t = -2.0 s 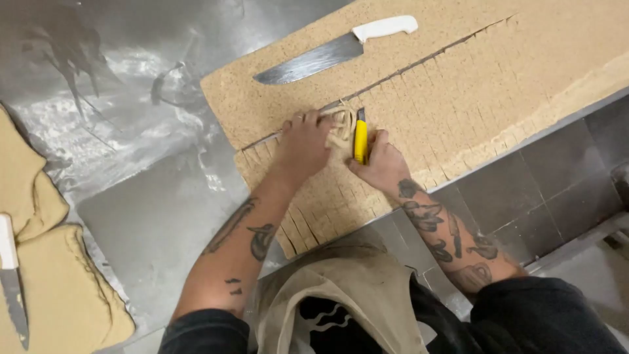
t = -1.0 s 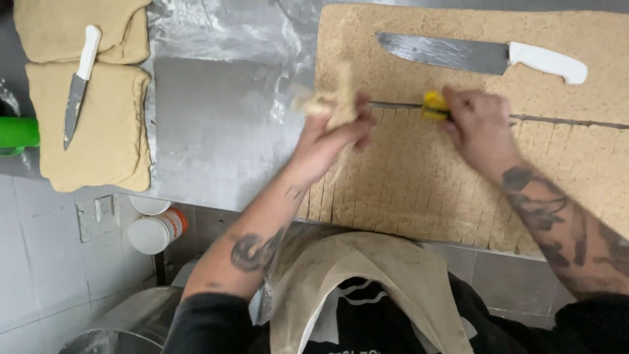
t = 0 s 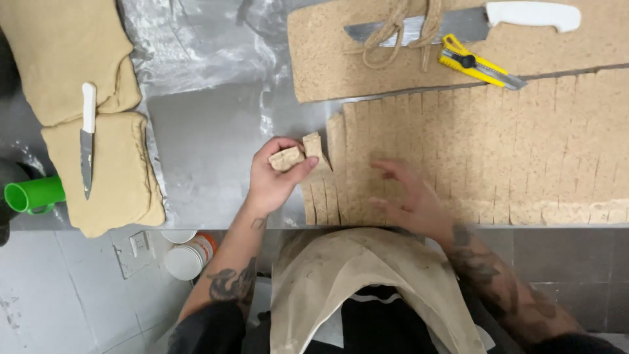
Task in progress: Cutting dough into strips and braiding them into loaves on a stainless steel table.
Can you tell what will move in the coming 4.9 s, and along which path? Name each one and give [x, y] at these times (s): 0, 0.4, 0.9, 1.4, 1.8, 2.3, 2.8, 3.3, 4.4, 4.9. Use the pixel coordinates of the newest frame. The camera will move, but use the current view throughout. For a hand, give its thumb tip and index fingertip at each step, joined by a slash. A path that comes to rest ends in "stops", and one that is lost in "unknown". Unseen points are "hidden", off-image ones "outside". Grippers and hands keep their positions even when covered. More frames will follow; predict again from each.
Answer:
three-strip dough braid: [314, 177] [225, 156] [227, 148] [243, 138] [200, 138] [247, 137] [238, 144] [226, 133] [235, 137] [233, 139]
left hand: [317, 160]/[304, 147] [203, 121]/[194, 103] [226, 167]/[236, 169] [182, 194]/[182, 185] [114, 197]/[135, 183] [181, 151]/[178, 136] [188, 175]/[190, 168] [197, 201]/[193, 191] [215, 124]/[206, 118] [212, 132]/[200, 126]
right hand: [375, 205]/[372, 162] [254, 194]/[254, 178] [228, 172]/[235, 169] [274, 176]/[290, 160] [168, 215]/[164, 198] [250, 199]/[261, 188] [210, 196]/[214, 168] [208, 123]/[210, 108] [222, 110]/[220, 96] [228, 84]/[220, 71]

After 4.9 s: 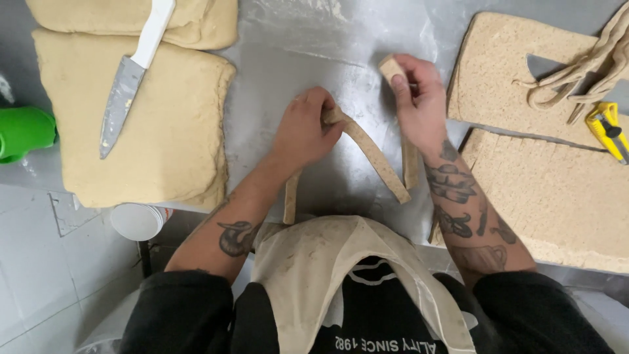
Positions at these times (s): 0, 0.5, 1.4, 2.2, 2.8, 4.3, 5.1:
three-strip dough braid: [356, 136] [351, 131] [353, 136] [351, 136] [357, 133] [337, 145] [350, 142]
left hand: [340, 123]/[328, 112] [339, 119]/[337, 101] [321, 100]/[334, 97] [299, 212]/[286, 181] [343, 116]/[342, 96] [259, 180]/[267, 165] [348, 153]/[337, 140]
right hand: [396, 79]/[394, 59] [351, 104]/[343, 91] [389, 194]/[394, 167] [389, 196]/[396, 169] [429, 136]/[449, 130] [381, 180]/[363, 185] [398, 193]/[410, 180]

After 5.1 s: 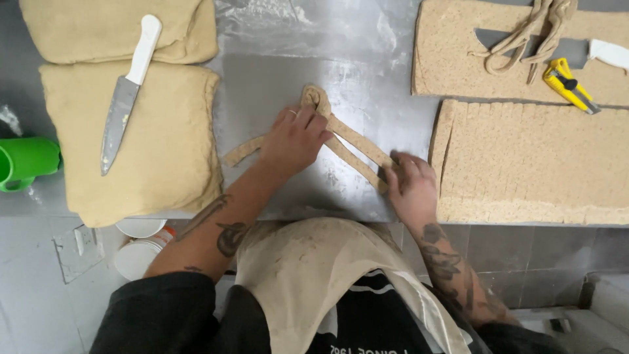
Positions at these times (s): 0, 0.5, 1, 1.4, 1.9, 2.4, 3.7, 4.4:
three-strip dough braid: [332, 130] [330, 134] [314, 128] [315, 130] [317, 128] [307, 132] [305, 134] [301, 134]
left hand: [330, 134]/[319, 125] [352, 122]/[319, 124] [255, 151]/[252, 138] [274, 184]/[276, 181] [324, 159]/[306, 144] [270, 170]/[259, 156] [306, 179]/[285, 167] [283, 204]/[285, 196]
right hand: [385, 169]/[394, 156] [320, 195]/[319, 186] [326, 169]/[323, 165] [338, 166]/[335, 166] [362, 178]/[371, 167] [279, 195]/[282, 177] [332, 189]/[341, 183] [292, 187]/[290, 176]

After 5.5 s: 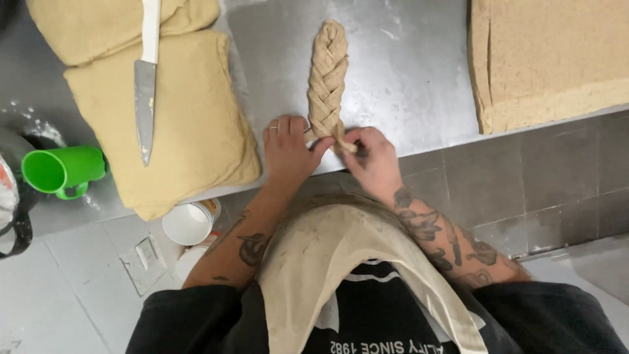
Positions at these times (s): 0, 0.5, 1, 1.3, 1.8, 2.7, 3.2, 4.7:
three-strip dough braid: [327, 84] [329, 85] [324, 84] [329, 85] [328, 87] [324, 81] [325, 89] outside
left hand: [337, 140]/[302, 130] [305, 154]/[308, 147] [314, 161]/[322, 156] [314, 168]/[320, 160] [314, 155]/[300, 140] [304, 137]/[296, 126] [332, 139]/[309, 131] [516, 0]/[451, 4]
right hand: [344, 152]/[345, 140] [306, 185]/[302, 160] [341, 156]/[338, 145] [336, 151]/[340, 143] [315, 154]/[321, 151] [329, 163]/[318, 148] [311, 56]/[322, 38] [567, 87]/[548, 76]

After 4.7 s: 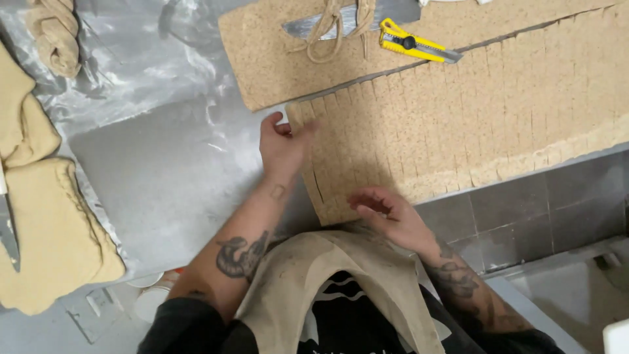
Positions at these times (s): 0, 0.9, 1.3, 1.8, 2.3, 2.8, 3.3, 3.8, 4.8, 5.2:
three-strip dough braid: [322, 162] [281, 207] [176, 170] [188, 161] [202, 173] [201, 176] [211, 168] [204, 174] [222, 171] [196, 168]
left hand: [319, 124]/[279, 117] [285, 215]/[257, 201] [132, 148]/[122, 154] [157, 241]/[162, 229] [166, 174]/[144, 161] [169, 177]/[148, 160] [161, 165]/[159, 157] [164, 171]/[151, 161] [181, 163]/[177, 150] [170, 166]/[172, 156]
right hand: [357, 209]/[349, 193] [302, 250]/[284, 190] [204, 204]/[207, 195] [217, 208]/[224, 202] [169, 157]/[148, 136] [157, 168]/[146, 157] [231, 205]/[225, 167] [172, 154]/[178, 122] [253, 209]/[263, 197] [248, 115]/[247, 100]

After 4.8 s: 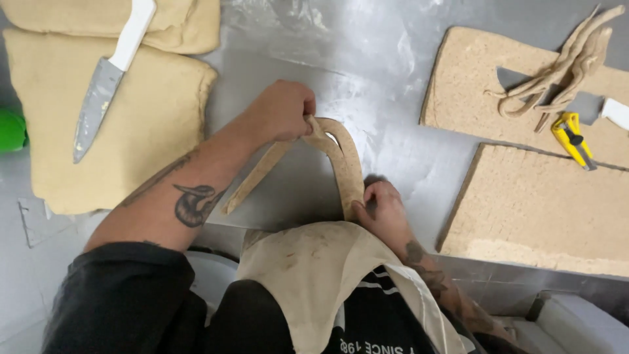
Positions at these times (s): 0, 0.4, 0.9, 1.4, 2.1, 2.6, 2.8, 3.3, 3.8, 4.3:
three-strip dough braid: [332, 152] [331, 145] [325, 151] [334, 154] [297, 165] [298, 150] [299, 147] [293, 155] [306, 161] [330, 161]
left hand: [311, 130]/[311, 115] [304, 129]/[307, 119] [309, 120]/[307, 115] [299, 128]/[310, 123] [303, 123]/[297, 120] [304, 138]/[296, 120] [263, 168]/[249, 160] [257, 185]/[241, 137] [246, 174]/[251, 161] [304, 151]/[298, 133]
right hand: [352, 204]/[366, 197] [432, 131]/[443, 119] [357, 229]/[357, 203] [404, 131]/[406, 97] [286, 228]/[282, 213] [352, 213]/[368, 190] [391, 185]/[417, 170] [288, 166]/[271, 167] [317, 181]/[311, 181] [352, 189]/[347, 197]

